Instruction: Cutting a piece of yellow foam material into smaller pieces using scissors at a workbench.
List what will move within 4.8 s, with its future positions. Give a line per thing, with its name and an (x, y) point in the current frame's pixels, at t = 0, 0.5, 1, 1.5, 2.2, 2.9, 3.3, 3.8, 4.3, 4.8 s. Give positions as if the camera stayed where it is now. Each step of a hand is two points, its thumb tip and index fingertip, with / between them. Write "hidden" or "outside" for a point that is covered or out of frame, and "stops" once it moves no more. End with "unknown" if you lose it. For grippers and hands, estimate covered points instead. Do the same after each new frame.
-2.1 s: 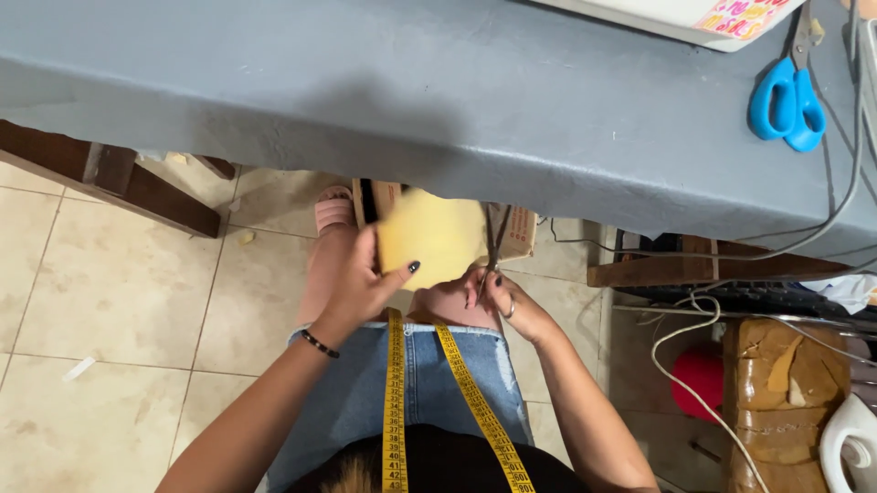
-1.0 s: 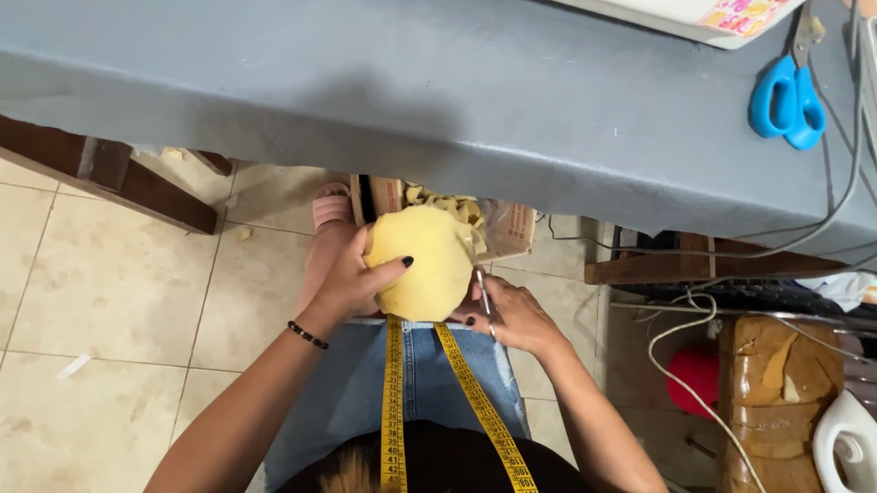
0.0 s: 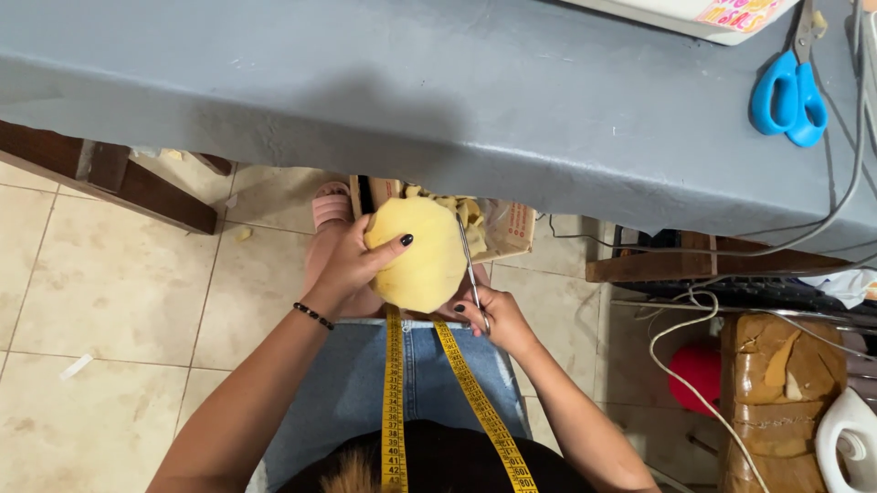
round yellow foam piece: (417, 255) (416, 253) (428, 253) (426, 263) (426, 255) (421, 264) (420, 263) (422, 275) (419, 269) (420, 279)
left hand: (412, 241)/(393, 226) (398, 235)/(388, 211) (414, 237)/(403, 205) (417, 244)/(407, 205) (419, 229)/(400, 198) (434, 237)/(424, 209) (430, 230)/(421, 197) (446, 245)/(440, 221) (443, 241)/(435, 212) (443, 255)/(443, 239)
right hand: (455, 306)/(464, 311) (472, 313)/(467, 310) (461, 298)/(472, 304) (457, 325)/(476, 300) (456, 306)/(472, 310) (451, 312)/(463, 309) (466, 307)/(474, 307) (457, 314)/(475, 303) (469, 306)/(477, 303) (461, 312)/(481, 300)

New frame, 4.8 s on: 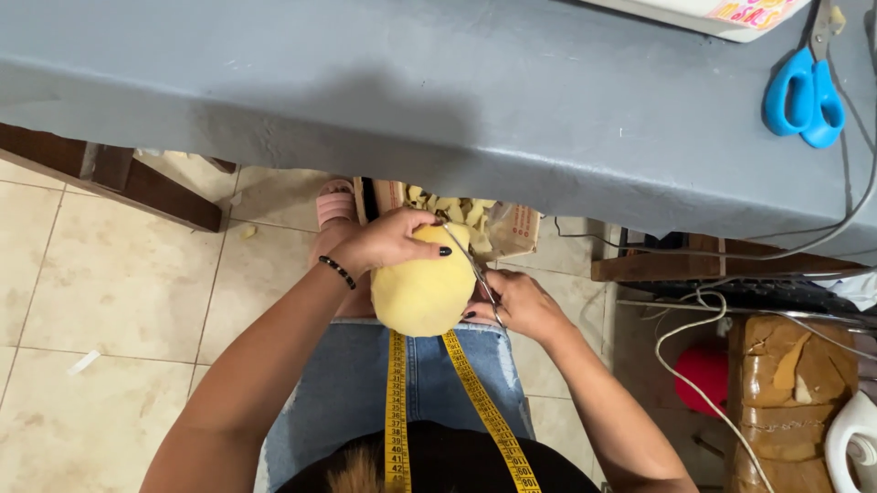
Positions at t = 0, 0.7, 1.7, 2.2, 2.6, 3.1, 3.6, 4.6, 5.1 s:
left hand: (447, 255)/(447, 239) (437, 241)/(423, 221) (443, 239)/(438, 223) (436, 238)/(434, 224) (450, 254)/(452, 243) (446, 240)/(445, 230) (440, 243)/(438, 225) (457, 251)/(448, 238) (457, 247)/(446, 235)
right hand: (465, 313)/(485, 300) (470, 309)/(481, 308) (456, 316)/(474, 315) (476, 312)/(487, 306) stops

